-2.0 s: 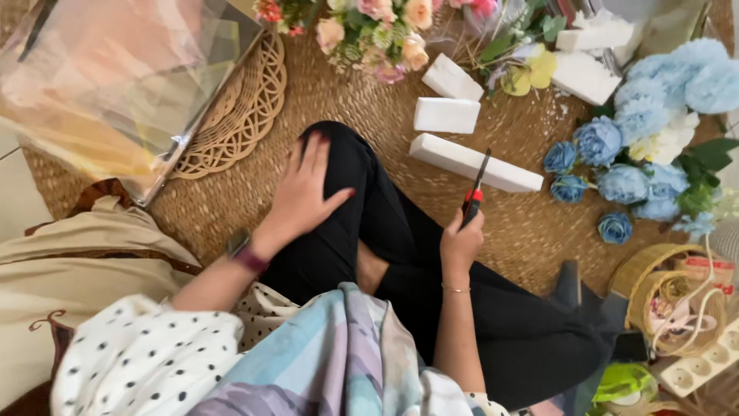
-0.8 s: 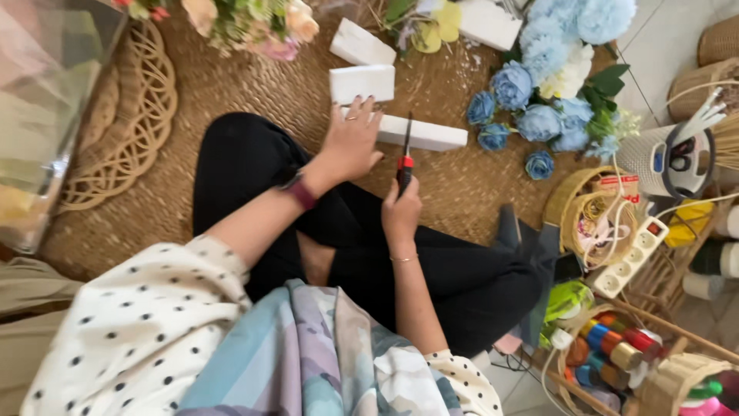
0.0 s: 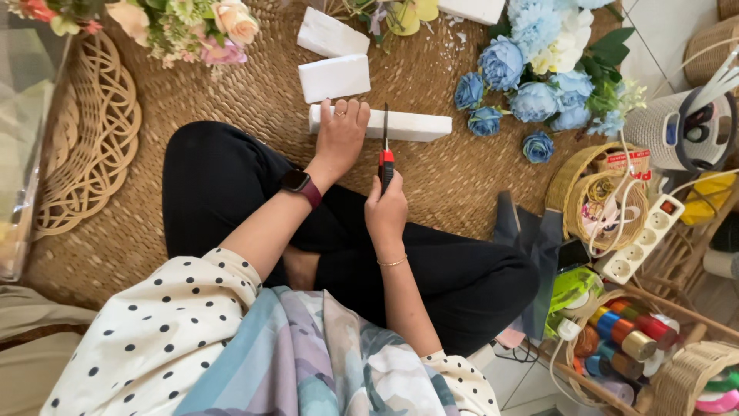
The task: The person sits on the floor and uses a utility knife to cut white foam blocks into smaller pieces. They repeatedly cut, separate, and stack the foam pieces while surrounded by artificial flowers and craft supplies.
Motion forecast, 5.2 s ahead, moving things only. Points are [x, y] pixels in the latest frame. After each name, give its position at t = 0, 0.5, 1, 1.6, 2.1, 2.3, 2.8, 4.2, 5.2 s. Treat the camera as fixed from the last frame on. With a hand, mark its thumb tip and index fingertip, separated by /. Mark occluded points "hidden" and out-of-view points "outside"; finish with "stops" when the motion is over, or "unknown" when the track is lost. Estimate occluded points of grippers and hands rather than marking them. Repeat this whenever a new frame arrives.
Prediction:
red and black utility knife: [386, 159] [410, 161] [507, 189] [553, 214] [545, 211] [549, 212] [563, 219] [492, 183] [376, 151]
large white foam block: [381, 124] [385, 124] [369, 153] [369, 153] [369, 153] [369, 153] [369, 153] [369, 153] [367, 135]
small white foam block: [335, 79] [335, 79] [346, 70] [420, 154] [418, 154] [419, 154] [415, 151] [411, 124] [411, 124]
left hand: [367, 121]/[370, 103] [370, 144]/[368, 110] [333, 78]/[336, 51] [409, 184]/[415, 145] [403, 186]/[411, 148] [401, 185]/[412, 146] [399, 183]/[410, 140] [342, 198]/[356, 132] [364, 162]/[360, 107]
right hand: [377, 185]/[387, 180] [399, 185]/[411, 178] [493, 205]/[491, 208] [538, 230]/[537, 224] [529, 228]/[531, 220] [531, 228]/[538, 219] [546, 235]/[546, 226] [476, 202]/[477, 196] [369, 176]/[384, 167]

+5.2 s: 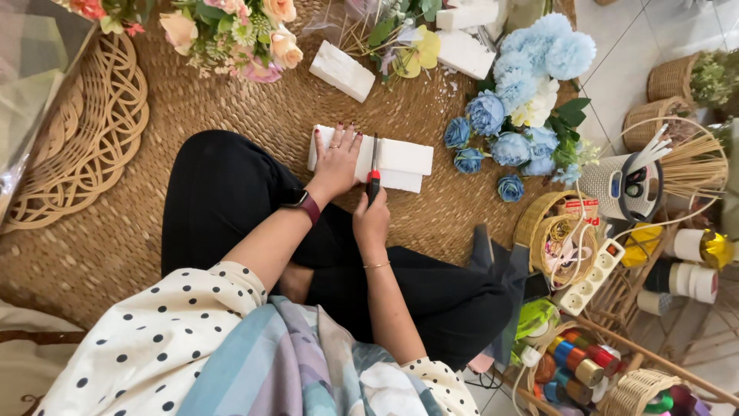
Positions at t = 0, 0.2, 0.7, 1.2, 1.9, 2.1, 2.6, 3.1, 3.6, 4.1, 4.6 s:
red and black utility knife: [374, 177] [374, 177] [374, 178] [374, 173] [375, 170] [376, 181] [375, 192] [372, 196] [374, 199] [371, 213] [380, 211]
large white foam block: [368, 162] [368, 161] [367, 161] [367, 160] [366, 159] [366, 159] [367, 159] [369, 158] [370, 156] [371, 156] [381, 149]
left hand: [362, 186]/[364, 135] [362, 187]/[365, 134] [362, 186]/[366, 134] [356, 175]/[369, 138] [358, 163]/[371, 136] [358, 163]/[371, 135] [358, 162]/[370, 136] [358, 166]/[371, 134] [359, 175]/[371, 133] [361, 178]/[371, 133] [376, 164]/[377, 142]
right hand: [366, 200]/[379, 192] [367, 200]/[379, 193] [366, 200]/[378, 195] [367, 198]/[378, 198] [372, 191]/[379, 195] [372, 205]/[380, 209] [371, 216]/[377, 220] [369, 219]/[379, 218] [370, 222]/[378, 225] [364, 235]/[373, 239] [373, 235]/[379, 238]

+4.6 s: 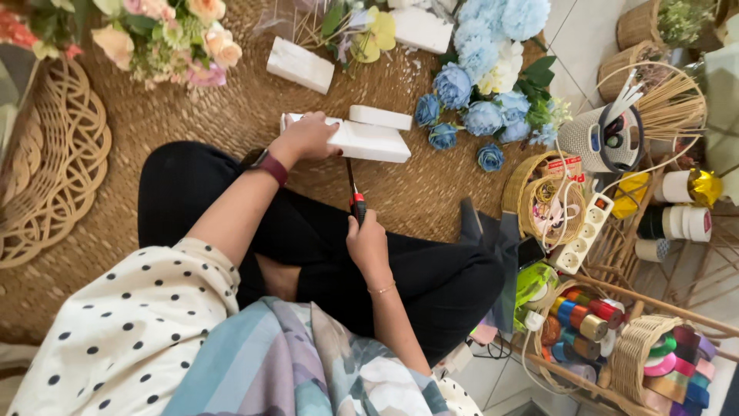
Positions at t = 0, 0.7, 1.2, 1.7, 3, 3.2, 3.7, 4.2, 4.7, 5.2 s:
red and black utility knife: [358, 200] [361, 170] [355, 156] [342, 151] [467, 195] [463, 193] [452, 189] [454, 189] [450, 187] [445, 186]
large white foam block: [349, 139] [351, 127] [354, 124] [368, 125] [391, 137] [389, 153] stops
small white foam block: [300, 65] [300, 65] [300, 65] [300, 65] [300, 65] [300, 65] [307, 59] [241, 62] [278, 51] [267, 54]
square white foam piece: hidden hidden hidden [285, 120] [250, 38] stops
left hand: [346, 154]/[345, 133] [337, 141]/[339, 122] [337, 138]/[337, 121] [336, 136]/[337, 119] [385, 158]/[386, 131] [382, 140]/[376, 140] [327, 73]/[344, 48] [238, 94]/[238, 35] [257, 73]/[261, 18] [390, 142]/[417, 110]
right hand: [353, 225]/[361, 227] [358, 195]/[364, 193] [353, 179]/[359, 180] [338, 171]/[346, 175] [479, 186]/[452, 198] [464, 189]/[457, 186] [441, 197]/[448, 180] [442, 198]/[447, 183] [437, 195]/[441, 180] [439, 190]/[446, 180]

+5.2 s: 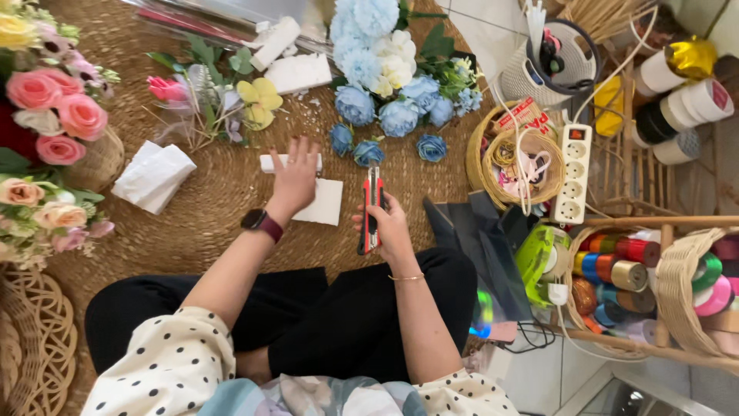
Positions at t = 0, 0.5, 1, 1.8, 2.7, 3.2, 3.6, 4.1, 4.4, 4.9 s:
red and black utility knife: [373, 206] [374, 200] [374, 205] [283, 260] [318, 220] [312, 219] [345, 237] stops
large white foam block: [322, 202] [322, 202] [325, 220] [257, 258] [268, 253] [267, 252] [276, 251] [284, 256] [285, 254] [270, 236]
small white foam block: [286, 163] [315, 189] [322, 199] [252, 237] [258, 233] [258, 234] [269, 231] [279, 232] [278, 228] [270, 211]
left hand: [312, 187]/[318, 148] [317, 204]/[317, 198] [315, 246]/[320, 193] [312, 231]/[323, 226] [246, 248]/[240, 252] [260, 244]/[233, 234] [272, 249]/[251, 232] [267, 236]/[259, 237] [272, 240]/[257, 228] [260, 231]/[234, 200]
right hand: [369, 213]/[378, 197] [369, 210]/[377, 194] [374, 211]/[383, 198] [308, 248]/[311, 222] [339, 225]/[347, 204] [344, 220]/[351, 203] [300, 246]/[315, 214] [300, 255]/[309, 211] [290, 250]/[311, 205] [301, 234]/[315, 195]

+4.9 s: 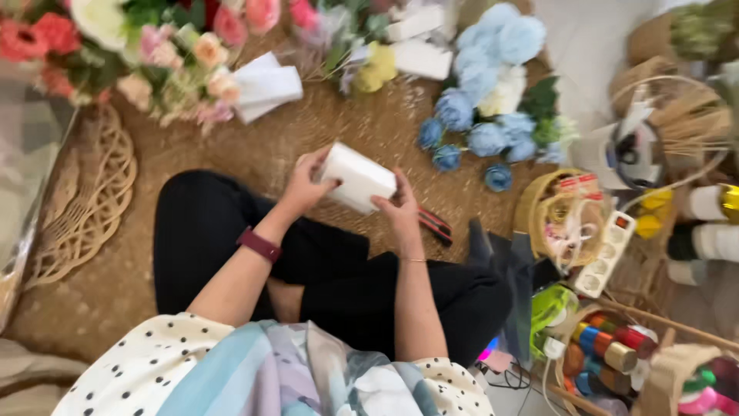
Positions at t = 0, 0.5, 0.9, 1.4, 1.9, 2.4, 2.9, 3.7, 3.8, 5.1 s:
large white foam block: [352, 194] [342, 191] [349, 188] [358, 185] [357, 186] [355, 189] [346, 207] [352, 179] [346, 187] [331, 182]
small white foam block: [363, 172] [358, 170] [364, 171] [362, 163] [362, 166] [357, 160] [351, 192] hidden hidden [310, 175]
left hand: [345, 186]/[333, 148] [348, 192]/[334, 149] [346, 192]/[336, 146] [352, 197]/[329, 151] [356, 198]/[331, 157] [356, 185]/[330, 171] [340, 222]/[346, 185] [358, 194]/[326, 167] [350, 199]/[315, 174] [345, 190]/[305, 176]
right hand: [371, 204]/[395, 176] [370, 211]/[388, 180] [369, 213]/[400, 176] [365, 208]/[404, 170] [369, 209]/[399, 172] [374, 196]/[385, 175] [348, 227]/[359, 184] [358, 201]/[371, 189] [368, 204]/[372, 200] [338, 219]/[355, 198]

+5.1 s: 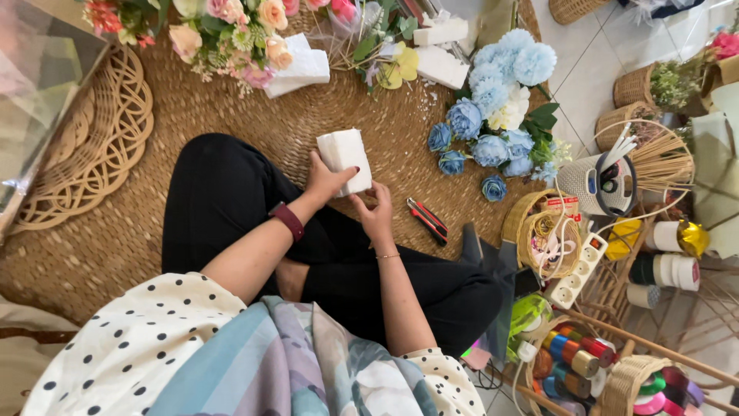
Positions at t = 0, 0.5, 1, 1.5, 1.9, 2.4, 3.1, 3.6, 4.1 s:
red and black utility knife: [427, 220] [427, 220] [427, 220] [427, 220] [427, 220] [427, 220] [429, 225] [417, 195] [416, 207]
large white foam block: [350, 162] [351, 160] [384, 152] [366, 161] [388, 139] [382, 136] [374, 163] stops
small white foam block: [329, 153] [328, 151] [374, 170] [376, 169] [378, 167] [376, 164] [353, 155] stops
left hand: [362, 172]/[323, 153] [363, 168]/[327, 154] [369, 182]/[360, 146] [374, 173]/[346, 152] [369, 186]/[360, 151] [363, 182]/[356, 149] [352, 147]/[319, 133] [335, 161]/[327, 137] [389, 251]/[391, 250]
right hand: [350, 199]/[367, 182] [353, 197]/[371, 180] [402, 203]/[423, 180] [382, 197]/[399, 181] [402, 189]/[418, 165] [387, 198]/[375, 170] [411, 209]/[431, 197] [410, 207]/[416, 208] [404, 212]/[407, 214]

